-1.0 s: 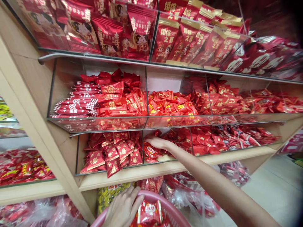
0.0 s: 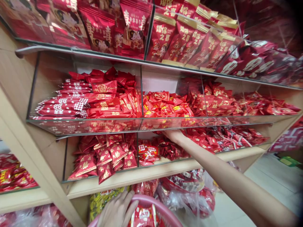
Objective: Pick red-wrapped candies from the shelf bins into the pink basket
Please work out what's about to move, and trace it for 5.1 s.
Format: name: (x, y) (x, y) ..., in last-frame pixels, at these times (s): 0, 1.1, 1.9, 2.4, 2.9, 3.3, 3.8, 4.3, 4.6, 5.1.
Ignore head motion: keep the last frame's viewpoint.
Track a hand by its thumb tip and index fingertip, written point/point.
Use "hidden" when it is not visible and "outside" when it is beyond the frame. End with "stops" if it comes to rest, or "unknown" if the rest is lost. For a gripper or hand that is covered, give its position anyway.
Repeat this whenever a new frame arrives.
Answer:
pink plastic basket: (138, 219) (139, 220) outside outside outside outside outside outside outside outside
red candy packet with white label: (149, 152) (149, 152) (145, 155) (151, 143) (147, 200) hidden hidden hidden hidden hidden
left hand: (134, 202)/(134, 193) (134, 203)/(134, 194) (135, 192)/(135, 206) (132, 189)/(133, 205) (128, 189)/(134, 195) (124, 182)/(133, 194) (120, 177)/(132, 194) stops
right hand: (162, 128)/(158, 126) (144, 136)/(146, 135) (142, 156)/(142, 153) (156, 138)/(157, 141) (153, 192)/(156, 201) (129, 207)/(124, 209) outside (123, 225)/(128, 216) (125, 216)/(127, 203) (151, 153)/(161, 164)

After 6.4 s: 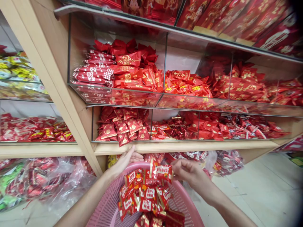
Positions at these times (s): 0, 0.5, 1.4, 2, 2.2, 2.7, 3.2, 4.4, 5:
red candy packet with gold edges: (161, 172) (150, 190) (161, 182) (173, 200) (170, 197) (157, 203) hidden hidden (125, 199)
right hand: (173, 166)/(177, 174) (159, 181)/(165, 189) (176, 174)/(174, 180) (173, 183)/(168, 188) (168, 181)/(160, 183) (152, 197)/(147, 190) outside/(114, 220) (129, 210)/(128, 203) outside/(125, 222)

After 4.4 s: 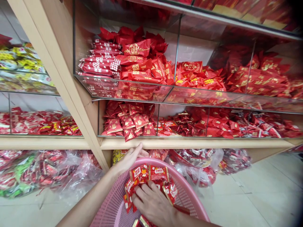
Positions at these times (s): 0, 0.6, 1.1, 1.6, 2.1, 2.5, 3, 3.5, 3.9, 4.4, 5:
pink plastic basket: (151, 199) (151, 200) (151, 200) (151, 199) (151, 199) (151, 200) (150, 199) (150, 195) (151, 192) (153, 188) (153, 182)
right hand: (135, 203)/(134, 197) (130, 221)/(131, 214) (137, 212)/(136, 206) (139, 210)/(138, 204) (139, 204)/(138, 200) (144, 210)/(144, 206) (174, 199)/(177, 204) (170, 192)/(174, 199) (175, 191)/(177, 191) (167, 120)/(161, 119) (167, 119)/(162, 120)

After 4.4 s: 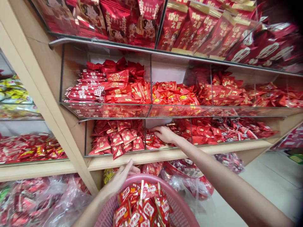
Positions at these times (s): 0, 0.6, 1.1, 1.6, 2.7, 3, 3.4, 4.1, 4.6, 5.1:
pink plastic basket: (144, 209) (145, 203) (145, 202) (145, 204) (141, 221) (142, 221) (142, 221) (142, 222) (142, 222) (142, 215)
red candy packet with white label: hidden hidden (154, 136) (162, 133) (141, 192) (143, 193) (134, 197) (144, 209) (139, 210) (149, 210)
right hand: (155, 133)/(150, 132) (157, 132)/(152, 133) (156, 137)/(154, 134) (158, 133)/(156, 132) (143, 192)/(144, 185) (144, 191)/(146, 184) (139, 191)/(139, 187) (150, 200)/(149, 196) (148, 201)/(147, 200) (154, 168)/(160, 172)

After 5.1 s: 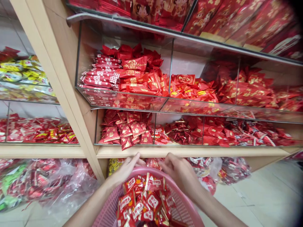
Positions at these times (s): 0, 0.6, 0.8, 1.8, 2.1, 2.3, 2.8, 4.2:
pink plastic basket: (148, 205) (148, 201) (148, 202) (150, 203) (150, 213) (148, 217) (146, 218) (146, 216)
red candy packet with white label: hidden (159, 131) (159, 131) (180, 150) (171, 170) (158, 183) (141, 200) hidden
right hand: (162, 162)/(168, 167) (157, 133)/(162, 138) (155, 135)/(161, 139) (186, 143)/(185, 142) (176, 159)/(175, 161) (161, 169)/(158, 169) (143, 211)/(142, 195) (139, 198)/(140, 198)

